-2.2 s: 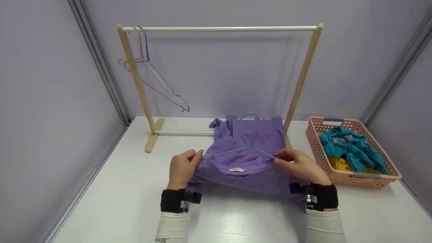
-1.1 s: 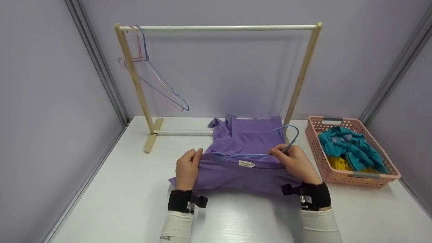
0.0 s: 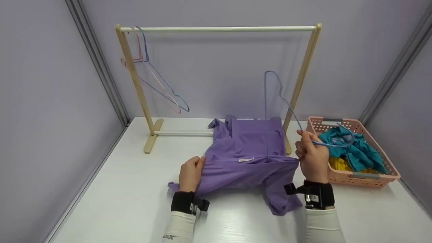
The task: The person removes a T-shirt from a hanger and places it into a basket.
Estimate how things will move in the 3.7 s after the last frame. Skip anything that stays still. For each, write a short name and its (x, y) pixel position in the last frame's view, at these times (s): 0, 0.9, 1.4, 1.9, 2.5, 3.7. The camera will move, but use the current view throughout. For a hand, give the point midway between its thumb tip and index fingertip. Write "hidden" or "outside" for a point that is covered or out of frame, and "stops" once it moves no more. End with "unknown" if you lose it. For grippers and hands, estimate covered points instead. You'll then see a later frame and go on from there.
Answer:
blue wire hanger: (289, 128) (300, 138) (282, 141) (270, 140) (224, 110) hidden
left hand: (202, 161) (215, 155) (246, 172) (234, 167) (210, 154) unknown
right hand: (302, 131) (311, 140) (286, 146) (270, 137) (256, 159) unknown

